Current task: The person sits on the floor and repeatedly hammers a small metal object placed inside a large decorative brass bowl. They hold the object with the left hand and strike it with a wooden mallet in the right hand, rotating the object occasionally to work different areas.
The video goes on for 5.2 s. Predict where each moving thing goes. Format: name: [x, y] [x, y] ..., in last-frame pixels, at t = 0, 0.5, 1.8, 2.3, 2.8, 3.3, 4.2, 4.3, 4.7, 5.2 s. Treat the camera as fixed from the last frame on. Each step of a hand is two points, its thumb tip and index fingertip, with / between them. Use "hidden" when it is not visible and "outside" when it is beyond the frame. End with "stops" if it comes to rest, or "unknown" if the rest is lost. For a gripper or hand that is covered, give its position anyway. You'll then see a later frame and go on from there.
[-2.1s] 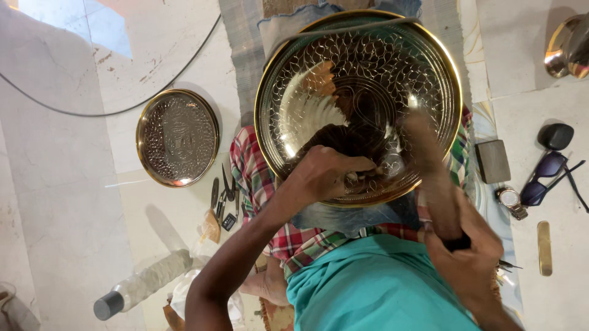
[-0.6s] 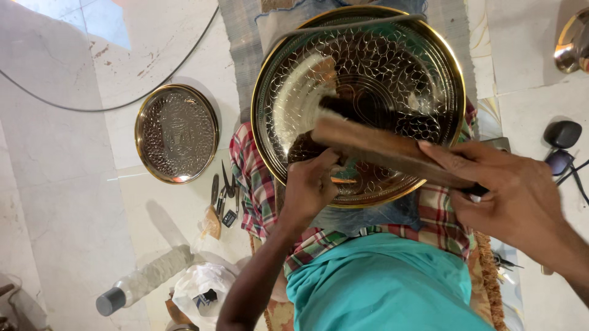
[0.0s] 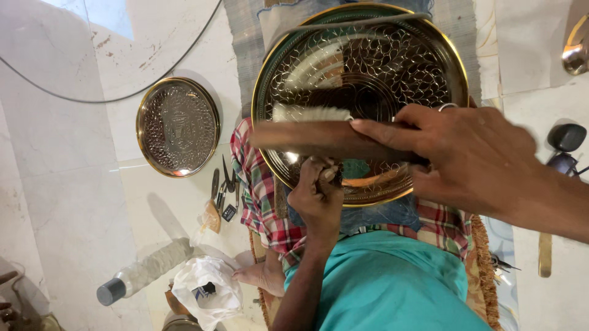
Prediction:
wooden mallet stick: [354, 142] [337, 145] [385, 153] [436, 196] [411, 209] [403, 178] [376, 148] [354, 143] [348, 159] [322, 143]
small metal chisel: [327, 173] [328, 174] [346, 169] [360, 177] [362, 176] [335, 165] [318, 175] [304, 172] [322, 178] [326, 179]
left hand: [325, 171]/[327, 164] [325, 177]/[327, 166] [332, 184]/[347, 162] [333, 180]/[368, 170] [346, 178]/[371, 176] [321, 171]/[337, 152] [322, 177]/[321, 168] [316, 175]/[312, 170] [321, 179]/[323, 176] [319, 187]/[323, 176]
right hand: [419, 172]/[363, 124] [393, 174]/[338, 124] [419, 200]/[416, 145] [422, 237]/[447, 203] [420, 245]/[436, 216] [423, 224]/[433, 184] [434, 182]/[384, 133] [412, 182]/[374, 123] [411, 193]/[369, 143] [412, 166]/[341, 138]

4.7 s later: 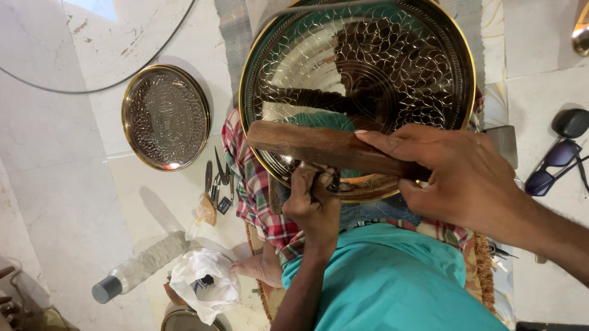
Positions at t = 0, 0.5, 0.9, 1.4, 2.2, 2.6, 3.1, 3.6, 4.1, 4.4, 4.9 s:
wooden mallet stick: [345, 151] [317, 135] [354, 143] [381, 161] [422, 218] [440, 180] [360, 145] [361, 153] [445, 207] [435, 228] [448, 248]
small metal chisel: [318, 170] [322, 171] [331, 175] [336, 173] [363, 182] [311, 165] [321, 166] [325, 176] [366, 171] [372, 184] [375, 196]
left hand: [317, 171]/[319, 168] [315, 179]/[319, 168] [323, 171]/[329, 163] [330, 188]/[345, 163] [345, 185]/[374, 176] [318, 172]/[320, 171] [318, 183]/[319, 159] [324, 180]/[323, 164] [356, 176]/[380, 157] [353, 184]/[384, 182] [359, 184]/[372, 190]
right hand: [411, 185]/[366, 133] [412, 158]/[337, 129] [421, 170]/[356, 126] [436, 198]/[411, 144] [433, 261]/[448, 227] [430, 224]/[458, 186] [421, 185]/[388, 127] [434, 178]/[372, 134] [431, 246]/[459, 210] [428, 264]/[454, 235] [434, 269]/[457, 247]

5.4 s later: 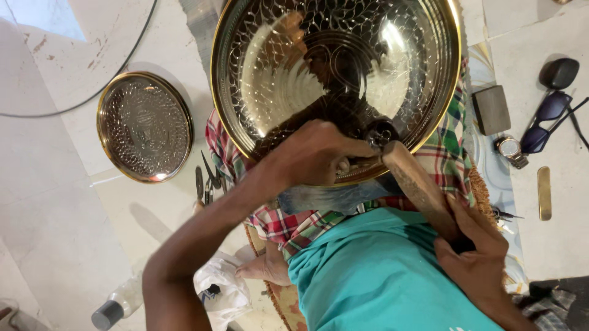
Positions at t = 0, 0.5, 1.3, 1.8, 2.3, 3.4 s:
wooden mallet stick: [424, 194] [391, 140] [410, 133] [430, 193] [432, 201] [422, 179]
small metal chisel: [370, 149] [321, 154] [341, 151] [364, 158] [374, 159] [365, 148]
left hand: [341, 161]/[372, 154] [316, 158]/[321, 144] [325, 163]/[335, 151] [343, 162]/[372, 153] [356, 159]/[377, 159] [343, 157]/[374, 146]
right hand: [440, 242]/[453, 200] [432, 191]/[430, 138] [460, 176]/[441, 120] [449, 237]/[465, 199] [446, 242]/[461, 208] [446, 218]/[464, 177]

